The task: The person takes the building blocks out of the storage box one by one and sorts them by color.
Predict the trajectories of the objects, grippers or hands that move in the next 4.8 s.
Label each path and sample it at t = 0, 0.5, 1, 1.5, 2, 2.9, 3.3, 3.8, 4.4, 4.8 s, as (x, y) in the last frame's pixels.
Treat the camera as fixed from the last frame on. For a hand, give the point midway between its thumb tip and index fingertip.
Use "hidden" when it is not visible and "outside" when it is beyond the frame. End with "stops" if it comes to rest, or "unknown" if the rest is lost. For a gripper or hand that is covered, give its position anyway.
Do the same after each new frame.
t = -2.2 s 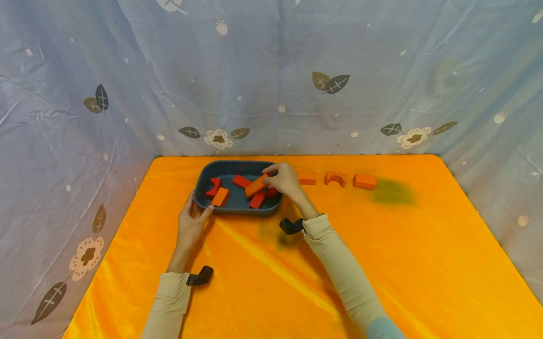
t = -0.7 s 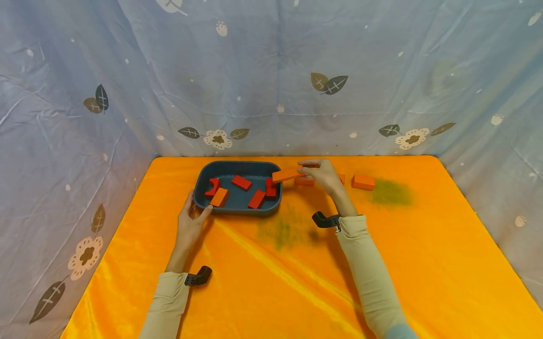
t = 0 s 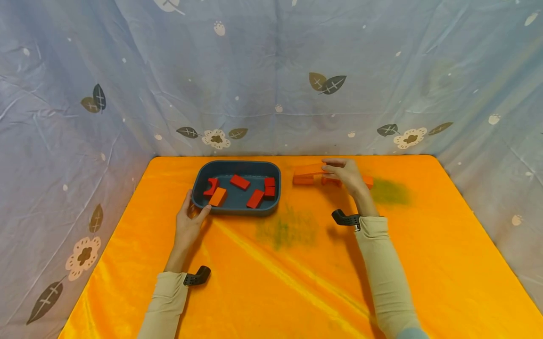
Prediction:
long orange block: (311, 171) (329, 171) (354, 174) (382, 177) (392, 185) stops
right hand: (326, 163) (345, 165) (371, 169) (400, 175) (411, 181) (412, 183) (414, 186) (391, 175) (347, 171) (314, 170)

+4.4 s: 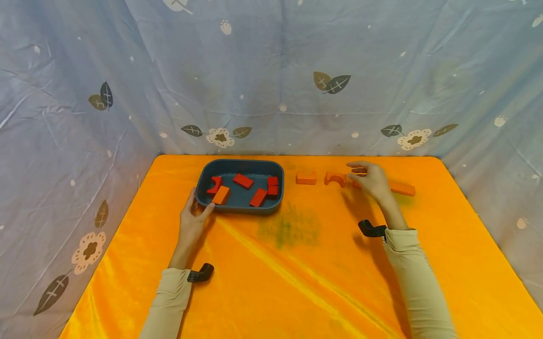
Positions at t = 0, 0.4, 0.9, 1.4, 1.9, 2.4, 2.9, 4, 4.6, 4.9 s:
orange rectangular block: (221, 195) (221, 195) (221, 195) (221, 195) (221, 195) (220, 196) (220, 197) (246, 187) (264, 176) (275, 174)
right hand: (350, 171) (317, 170) (285, 174) (263, 179) (233, 190) (223, 194) (224, 196) (248, 179) (267, 169) (279, 165)

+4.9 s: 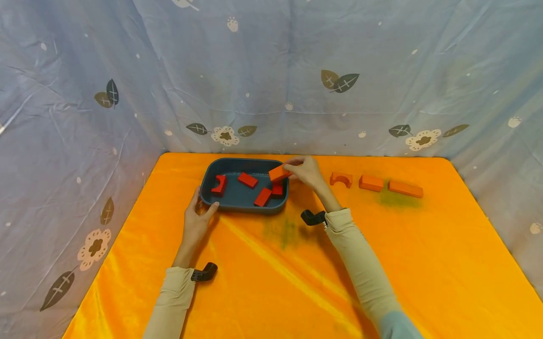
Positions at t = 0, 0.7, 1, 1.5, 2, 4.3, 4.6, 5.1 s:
orange rectangular block: (280, 173) (305, 168) (317, 169) (334, 167) (357, 167) (446, 193) stops
right hand: (285, 165) (313, 160) (326, 159) (344, 160) (368, 161) (461, 191) stops

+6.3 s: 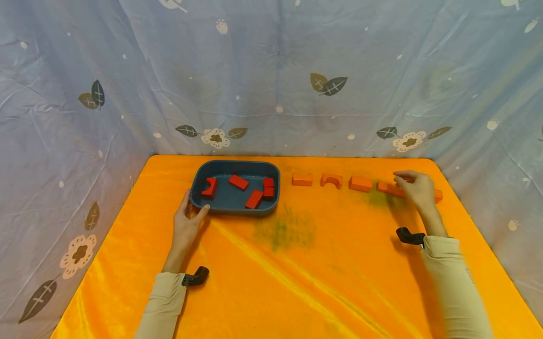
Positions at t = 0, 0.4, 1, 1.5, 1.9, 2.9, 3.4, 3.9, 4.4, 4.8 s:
red rectangular block: (254, 200) (254, 200) (254, 200) (254, 200) (253, 199) (249, 198) (258, 192) (280, 183) (300, 197) (304, 198)
right hand: (398, 175) (369, 173) (316, 181) (274, 189) (259, 195) (251, 194) (259, 187) (288, 177) (307, 191) (311, 194)

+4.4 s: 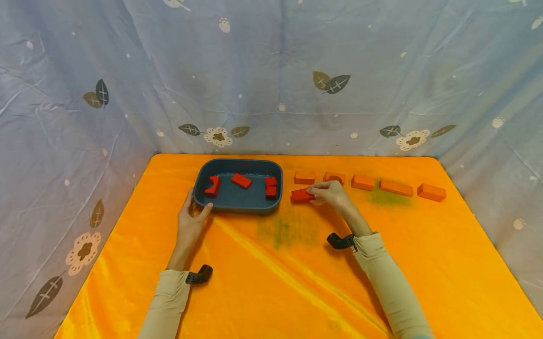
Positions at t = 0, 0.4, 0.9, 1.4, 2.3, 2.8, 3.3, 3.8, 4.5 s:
small red cube: (271, 191) (271, 191) (271, 191) (271, 191) hidden hidden (267, 189) (272, 185) (297, 185)
right hand: (310, 189) (313, 192) (312, 190) (296, 183) (267, 192) (273, 190) (266, 191) (272, 183) (298, 180)

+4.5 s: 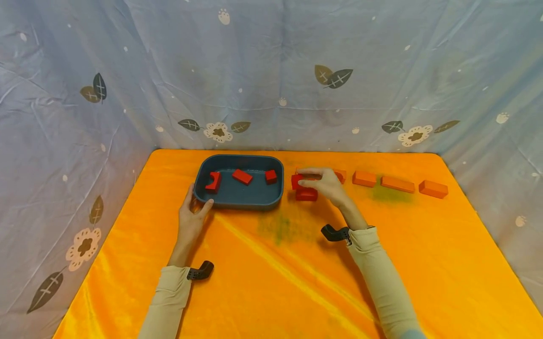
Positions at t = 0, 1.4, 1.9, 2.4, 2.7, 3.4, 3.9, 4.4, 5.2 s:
small red cube: (298, 182) (329, 193) stops
small red cube: (271, 176) (271, 176) (271, 176) (271, 176) (271, 176) (266, 177) (263, 178) (267, 178) (288, 178)
right hand: (299, 177) (334, 189) (333, 181) (298, 173) (276, 174) (272, 178) (262, 179) (266, 177) (290, 176)

